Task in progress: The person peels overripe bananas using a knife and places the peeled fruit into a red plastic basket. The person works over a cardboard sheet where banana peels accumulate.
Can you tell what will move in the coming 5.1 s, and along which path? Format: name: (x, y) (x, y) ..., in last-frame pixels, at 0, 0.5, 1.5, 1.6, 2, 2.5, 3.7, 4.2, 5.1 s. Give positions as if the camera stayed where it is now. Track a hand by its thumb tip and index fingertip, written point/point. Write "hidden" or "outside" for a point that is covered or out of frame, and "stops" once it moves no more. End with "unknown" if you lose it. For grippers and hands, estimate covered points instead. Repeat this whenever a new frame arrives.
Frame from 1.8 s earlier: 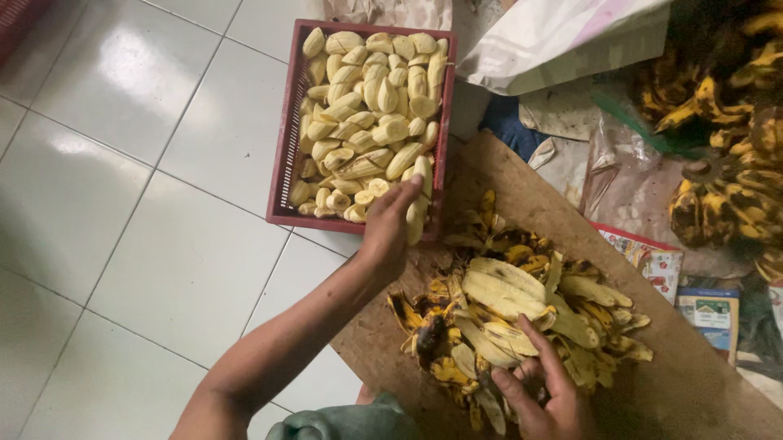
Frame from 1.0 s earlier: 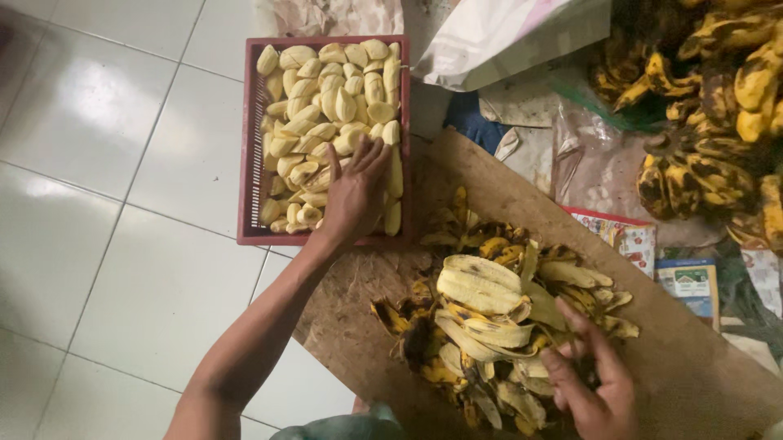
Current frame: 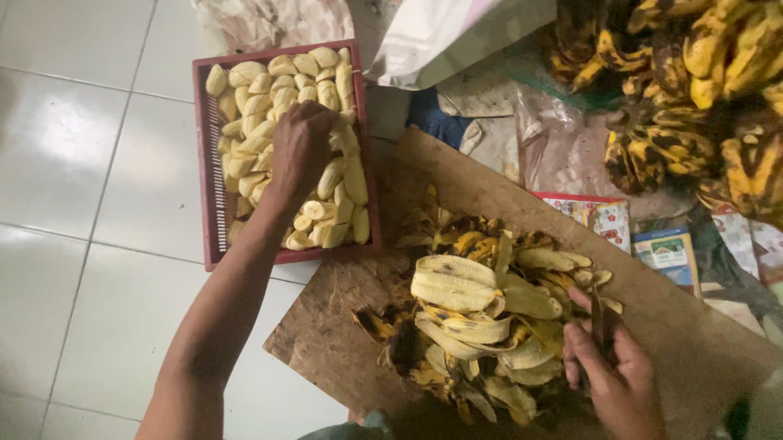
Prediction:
small knife with dark handle: (599, 332) (595, 362) (525, 344) (474, 355) (518, 303) (496, 338) (511, 335) (554, 353) (511, 333)
half of a twin banana: (453, 293) (453, 293) (454, 292) (453, 294) (450, 293) (451, 314) (417, 307) (373, 260) (456, 370)
half of a twin banana: (458, 273) (458, 273) (474, 274) (474, 275) (470, 274) (466, 302) (439, 306) (387, 257) (475, 370)
wide twin banana peel: hidden (455, 274) (475, 281) (475, 284) (473, 279) (477, 286) (472, 293) (446, 288) (446, 288)
left hand: (324, 127)/(338, 119) (495, 222)/(488, 223) (452, 305)/(466, 267) (452, 308)/(467, 267) (449, 311)/(463, 267) (451, 333)/(477, 297) (419, 320)/(440, 300) (359, 237)/(373, 232) (468, 348)/(473, 333)
right hand: (573, 329)/(572, 295) (590, 334)/(585, 305) (481, 346)/(497, 329) (465, 380)/(481, 358) (490, 317)/(505, 306) (469, 342)/(487, 322) (477, 331)/(481, 329) (516, 349)/(526, 332) (473, 364)/(471, 342)

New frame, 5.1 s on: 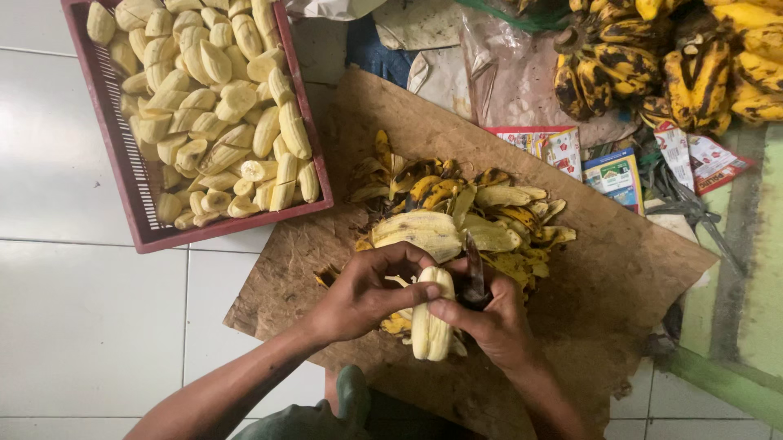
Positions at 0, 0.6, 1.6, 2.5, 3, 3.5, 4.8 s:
small knife with dark handle: (473, 271) (487, 261) (512, 271) (426, 318) (424, 328) (414, 310) (398, 323)
half of a twin banana: (423, 315) (429, 293) (400, 260) stops
half of a twin banana: (440, 313) (449, 296) (476, 273) (454, 258) stops
left hand: (431, 292)/(435, 277) (418, 283)/(418, 253) (394, 273)/(406, 240) (390, 266)/(408, 232) (374, 258)/(399, 233) (385, 265)/(406, 237) (380, 245)/(400, 241)
right hand: (438, 306)/(435, 286) (447, 289)/(447, 280) (486, 276)/(481, 261) (428, 301)/(431, 252) (420, 301)/(431, 246) (410, 303)/(427, 249) (393, 303)/(388, 292)

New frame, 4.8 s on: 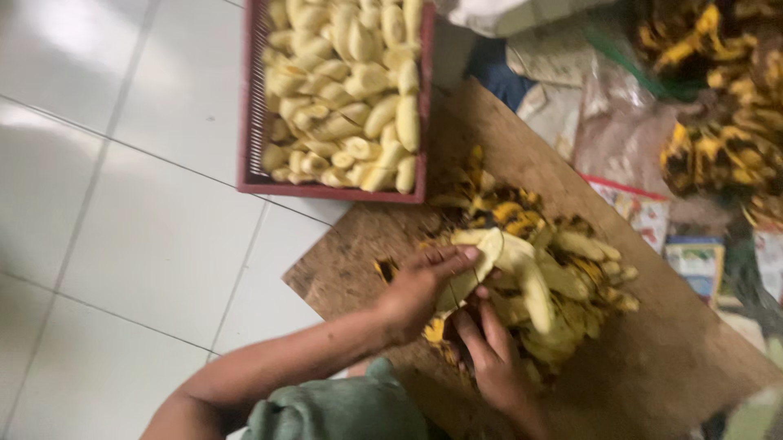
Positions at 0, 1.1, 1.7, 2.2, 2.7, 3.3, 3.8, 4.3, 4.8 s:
small knife with dark handle: (458, 332) (453, 354) (588, 350) (631, 356) (533, 326) (502, 323) (494, 326) (475, 327) (481, 307)
half of a twin banana: (473, 269) (384, 118) stops
half of a twin banana: (532, 288) (532, 288) (532, 288) (546, 303) (506, 247) (514, 252) (498, 250) (501, 268) (449, 226)
left hand: (473, 253)/(489, 255) (369, 121)/(365, 99) (399, 141)/(403, 95) (544, 310)/(581, 303) (513, 242)/(533, 234) (513, 261)/(527, 246) (505, 242)/(518, 251) (504, 255)/(515, 270) (446, 217)/(460, 218)
right hand: (460, 311)/(453, 299) (449, 322)/(460, 271) (608, 323)/(607, 277) (666, 327)/(644, 290) (554, 300)/(559, 256) (514, 300)/(533, 258) (501, 305)/(518, 262) (486, 302)/(486, 288) (459, 309)/(492, 258)

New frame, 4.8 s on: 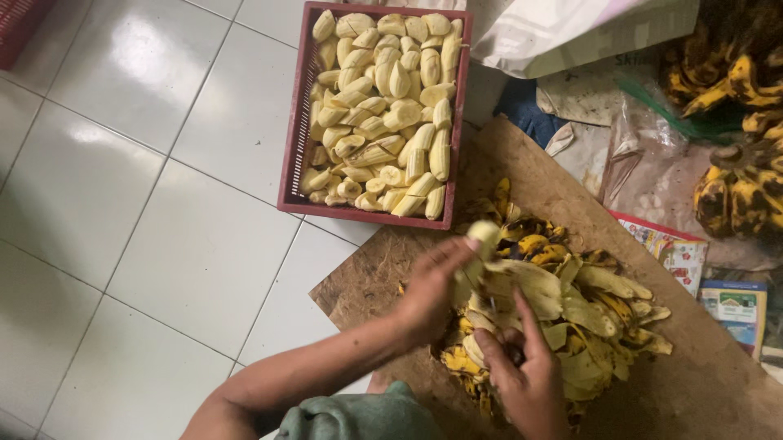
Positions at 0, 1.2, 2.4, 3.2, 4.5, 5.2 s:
small knife with dark handle: (504, 336) (692, 375) (586, 318) (596, 305) (611, 307) (575, 301)
half of a twin banana: (475, 254) (397, 176) stops
small ripe banana: (540, 249) (540, 249) (559, 263) (546, 258) (501, 260) (507, 281)
strip of banana peel: hidden hidden hidden hidden (558, 274) (544, 217)
left hand: (473, 246)/(486, 248) (454, 202)/(456, 174) (568, 286)/(588, 254) (562, 277)/(575, 252) (500, 265)/(508, 253) (504, 295)/(522, 261)
right hand: (483, 337)/(517, 289) (683, 360)/(681, 325) (601, 296)/(596, 278) (593, 315)/(600, 270) (587, 286)/(577, 292) (536, 300)/(545, 291)

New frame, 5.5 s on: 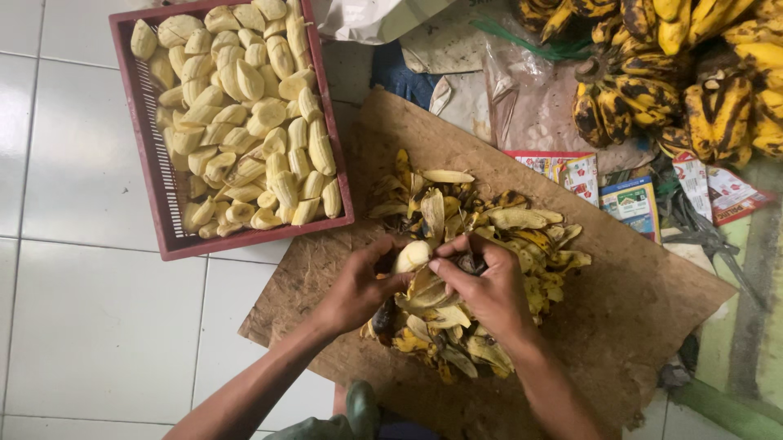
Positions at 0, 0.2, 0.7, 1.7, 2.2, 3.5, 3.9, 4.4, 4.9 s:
small knife with dark handle: (470, 259) (471, 254) (431, 300) (393, 313) (387, 315) (403, 327) (424, 323) (552, 300) (479, 267)
small ripe banana: (412, 257) (392, 249) (366, 228) (369, 246) (373, 253) (253, 86) (251, 79) (263, 93) (263, 93)
small ripe banana: hidden hidden hidden hidden hidden hidden hidden (448, 203) (462, 214)
left hand: (408, 280)/(415, 253) (397, 268)/(399, 245) (347, 233)/(368, 207) (355, 234)/(374, 242) (353, 240)/(377, 247) (263, 96)/(225, 60) (296, 115)/(262, 54) (464, 217)/(453, 193) (464, 235)/(476, 194)
right hand: (435, 267)/(438, 259) (438, 264)/(440, 260) (435, 265)/(425, 222) (388, 298)/(399, 248) (378, 297)/(381, 258) (395, 308)/(406, 267) (420, 299)/(423, 259) (587, 257)/(556, 232) (485, 255)/(486, 223)

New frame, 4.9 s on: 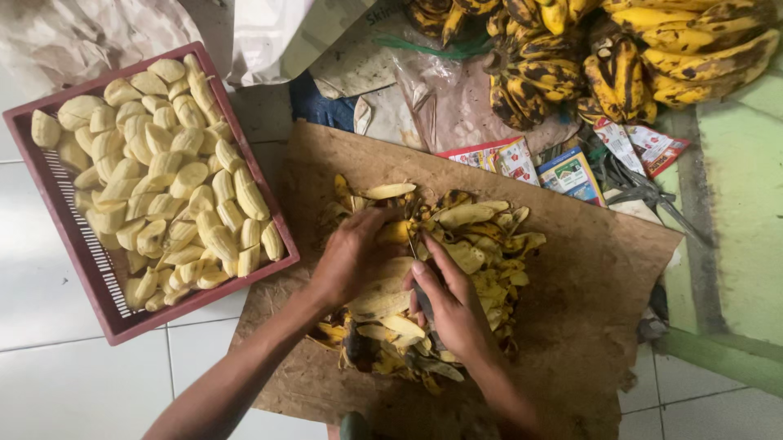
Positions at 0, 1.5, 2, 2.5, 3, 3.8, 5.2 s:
small knife with dark handle: (420, 279) (455, 249) (425, 267) (444, 236) (423, 227) (397, 261) (375, 323)
small ripe banana: (391, 232) (395, 264) (378, 249) (369, 256) (354, 261) (278, 253) (328, 281)
left hand: (399, 251)/(399, 210) (405, 283)/(394, 238) (391, 264)/(376, 230) (393, 268)/(374, 245) (339, 267)/(337, 255) (287, 258)/(279, 220) (327, 288)/(332, 254)
right hand: (420, 267)/(419, 234) (434, 218)/(418, 199) (410, 258)/(388, 233) (409, 210)/(399, 199) (397, 241)/(405, 247) (366, 278)/(365, 231) (380, 288)/(364, 276)

